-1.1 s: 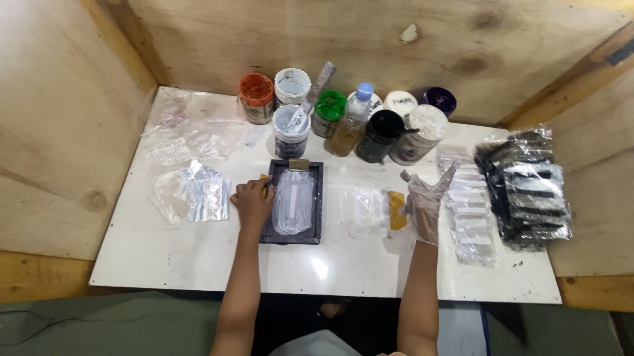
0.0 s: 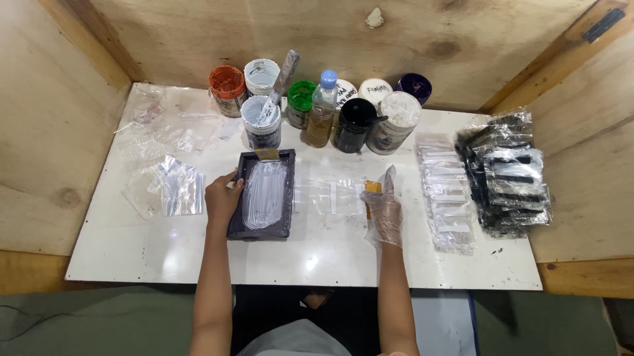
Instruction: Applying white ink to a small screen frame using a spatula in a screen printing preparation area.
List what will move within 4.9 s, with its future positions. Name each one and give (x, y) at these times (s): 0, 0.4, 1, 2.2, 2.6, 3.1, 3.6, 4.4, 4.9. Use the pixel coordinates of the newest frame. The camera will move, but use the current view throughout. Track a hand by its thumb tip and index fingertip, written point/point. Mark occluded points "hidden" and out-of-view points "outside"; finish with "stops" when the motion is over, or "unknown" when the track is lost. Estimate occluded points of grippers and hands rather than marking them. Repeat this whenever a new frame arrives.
dark screen printing frame: (263, 195) (235, 193) (244, 204) stops
clear plastic packaging strip: (331, 197) (331, 197) (331, 197) (342, 195) (342, 194) (348, 194) (422, 187) (456, 175) (450, 170)
left hand: (240, 180)/(235, 173) (208, 181)/(203, 173) (218, 192)/(213, 184) (287, 182)/(288, 178) (288, 184)/(291, 177) (290, 179)/(294, 178) (391, 146)/(392, 151) (452, 114)/(452, 116) (444, 105)/(445, 108)
right hand: (357, 194)/(386, 167) (359, 196)/(381, 167) (384, 189)/(396, 172) (401, 186)/(412, 167) (399, 184)/(410, 167) (401, 190)/(412, 172) (456, 199)/(470, 188) (484, 218)/(504, 211) (479, 212)/(507, 213)

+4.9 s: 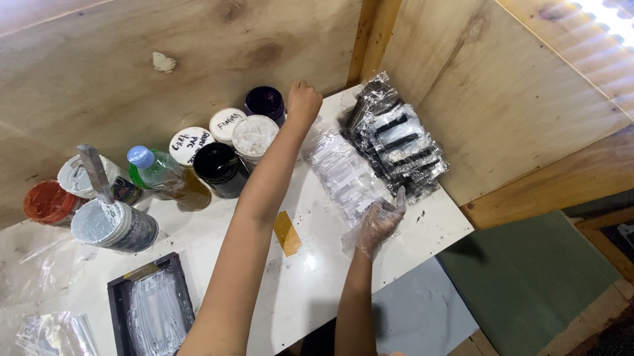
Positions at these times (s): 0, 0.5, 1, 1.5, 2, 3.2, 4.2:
dark screen printing frame: (154, 311) (154, 311) (154, 311) (154, 311) (154, 311) (154, 311) (168, 302)
clear plastic packaging strip: (343, 163) (345, 168) (346, 171) (351, 176) (342, 192) (331, 197) (331, 197)
left hand: (308, 100)/(310, 103) (316, 114)/(319, 113) (318, 122)/(321, 123) (329, 126)/(335, 124) (345, 172)/(350, 171) (177, 260)/(183, 249) (133, 334)/(126, 325)
right hand: (380, 198)/(402, 187) (377, 199)/(391, 191) (377, 198)/(393, 198) (388, 203)/(403, 203) (378, 208)/(390, 210) (378, 195)/(386, 194) (353, 202)/(358, 193)

